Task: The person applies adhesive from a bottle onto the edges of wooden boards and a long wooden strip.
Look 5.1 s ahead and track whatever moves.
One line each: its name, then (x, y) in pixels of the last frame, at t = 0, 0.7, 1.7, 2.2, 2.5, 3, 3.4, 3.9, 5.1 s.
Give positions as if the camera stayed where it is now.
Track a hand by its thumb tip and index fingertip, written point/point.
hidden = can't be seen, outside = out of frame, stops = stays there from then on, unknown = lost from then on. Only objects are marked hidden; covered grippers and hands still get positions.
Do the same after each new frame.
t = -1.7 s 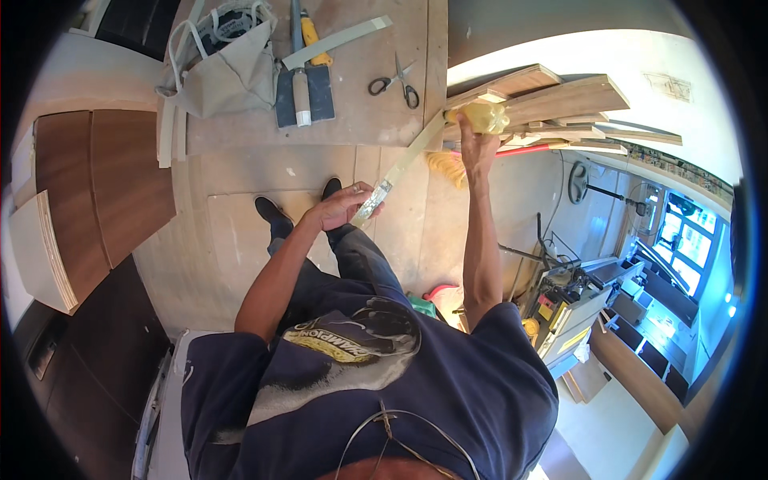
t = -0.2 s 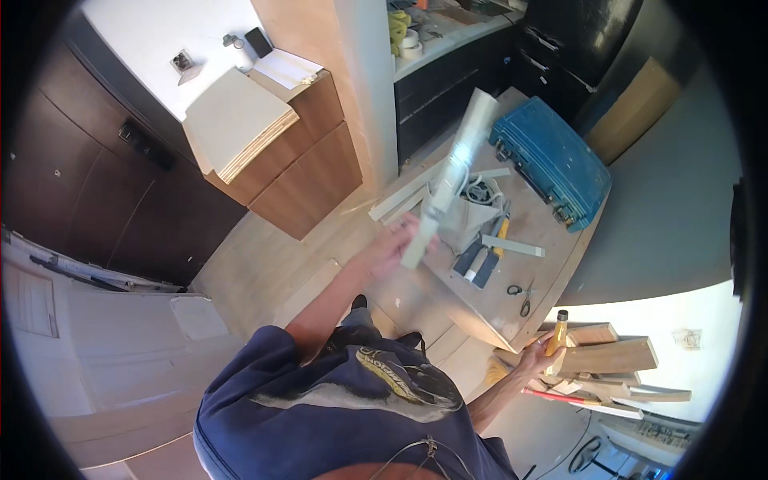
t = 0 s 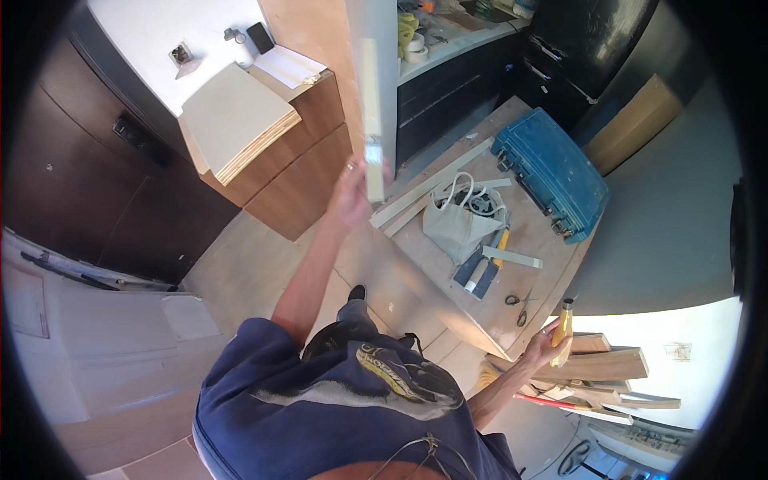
yellow glue bottle: (563, 334) (566, 292) (536, 312) (539, 369) (568, 367) (550, 378) (540, 362) (542, 357) (550, 362)
pale edge banding strip: (372, 122) (292, 85) (298, 89) stops
pale edge banding strip: (412, 212) (412, 212) (427, 198) (422, 189) (482, 276) (491, 346) (487, 348) (491, 350) (496, 348)
left hand: (359, 161)/(367, 159) (297, 97)/(303, 89) (420, 214)/(423, 202) (403, 190)/(409, 187) (448, 270)/(456, 268) (467, 341)/(469, 340) (467, 345)/(470, 344) stops
right hand: (571, 338)/(568, 325) (576, 300)/(574, 288) (542, 322)/(543, 311) (544, 377)/(546, 365) (573, 375)/(574, 367) (553, 373)/(554, 370) (533, 354)/(537, 353) (531, 349)/(536, 349) (540, 354)/(545, 354)

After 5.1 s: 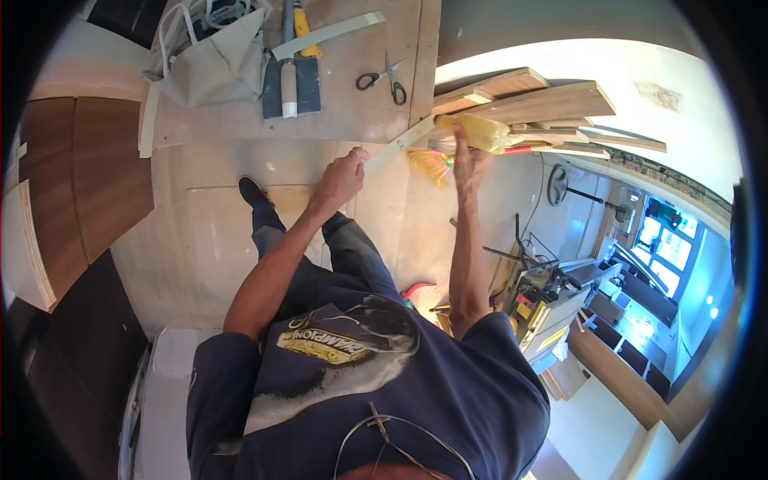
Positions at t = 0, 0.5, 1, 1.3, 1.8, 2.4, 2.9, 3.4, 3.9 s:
yellow glue bottle: (475, 131) (453, 132) (446, 141) (446, 140) (447, 144) (463, 128) (449, 137) (464, 131) (462, 138)
pale edge banding strip: (390, 150) (392, 147) (392, 149) (389, 152) (405, 144) (405, 145) (406, 143) (402, 145) (410, 137)
left hand: (360, 164)/(363, 158) (365, 158)/(368, 152) (365, 164)/(366, 157) (365, 175)/(365, 170) (386, 160)/(384, 158) (385, 158)/(383, 155) (384, 158)/(384, 158) (369, 172)/(369, 175) (386, 160)/(387, 165)
right hand: (455, 127)/(462, 123) (432, 133)/(438, 129) (431, 137)/(440, 130) (432, 137)/(439, 131) (428, 140)/(437, 135) (436, 128)/(443, 125) (432, 134)/(437, 129) (440, 132)/(446, 129) (441, 137)/(450, 130)

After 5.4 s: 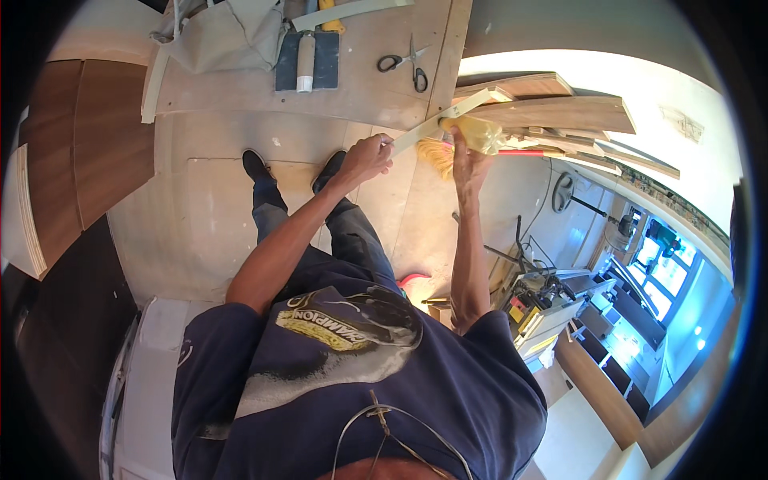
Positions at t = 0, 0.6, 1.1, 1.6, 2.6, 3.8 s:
yellow glue bottle: (473, 132) (475, 141) (459, 132) (456, 133) (459, 141) (485, 185)
pale edge banding strip: (425, 128) (429, 122) (432, 119) (432, 118) (433, 119) (379, 84)
left hand: (391, 147)/(390, 147) (393, 148)/(395, 146) (397, 145)/(398, 146) (395, 146)/(395, 147) (394, 145)/(393, 145) (434, 25)/(436, 29)
right hand: (450, 131)/(457, 126) (453, 135)/(464, 130) (435, 135)/(447, 125) (440, 128)/(449, 120) (440, 135)/(447, 130) (500, 194)/(492, 178)

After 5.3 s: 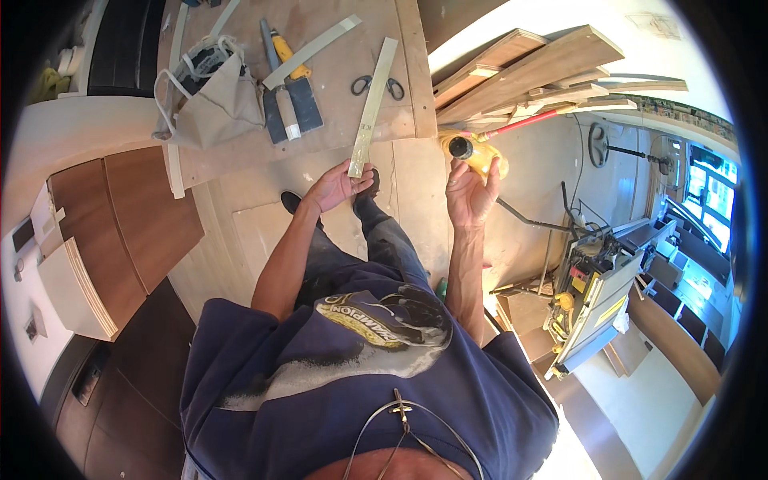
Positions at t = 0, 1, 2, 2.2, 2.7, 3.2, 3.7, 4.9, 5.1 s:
yellow glue bottle: (480, 157) (500, 139) (454, 107) (436, 126) (458, 99) (444, 112) (457, 110) (486, 106) (511, 112)
pale edge banding strip: (373, 106) (393, 153) (391, 163) (392, 160) (391, 160) (393, 161) (393, 162) (393, 160) (379, 164)
left hand: (348, 159)/(365, 159) (353, 194)/(370, 187) (359, 203)/(374, 195) (360, 203)/(374, 195) (358, 203)/(373, 195) (358, 204)/(372, 196) (358, 203)/(373, 195) (354, 204)/(371, 195) (343, 207)/(364, 196)
right hand: (499, 161)/(481, 140) (505, 136)/(501, 127) (429, 111)/(437, 107) (417, 123)/(427, 117) (437, 102)/(445, 99) (428, 111)/(439, 104) (437, 109)/(446, 105) (468, 100)/(481, 95) (504, 103)/(507, 99)

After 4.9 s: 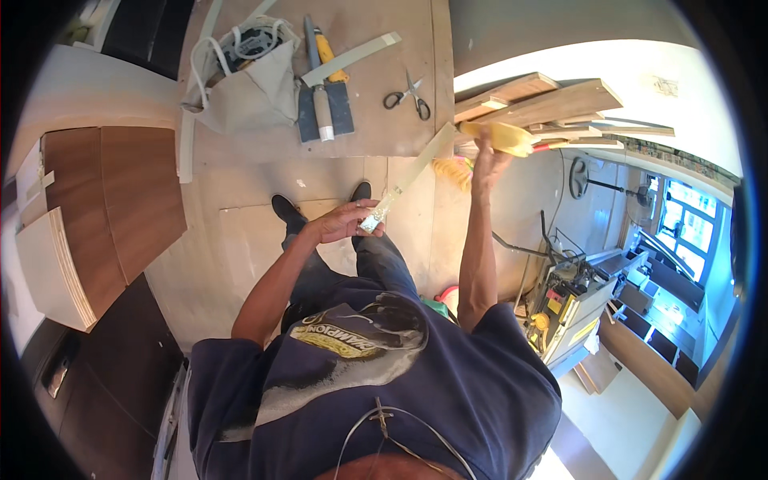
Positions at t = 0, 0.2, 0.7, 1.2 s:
yellow glue bottle: (499, 137) (520, 145) (454, 90) (408, 3)
pale edge banding strip: (409, 175) (400, 177) (217, 93) (35, 225)
left hand: (369, 213)/(382, 206) (362, 215)/(380, 207) (188, 224)/(206, 194) (66, 264)/(59, 244)
right hand: (486, 130)/(495, 126) (516, 136)/(517, 132) (456, 84)/(436, 75) (419, 5)/outside

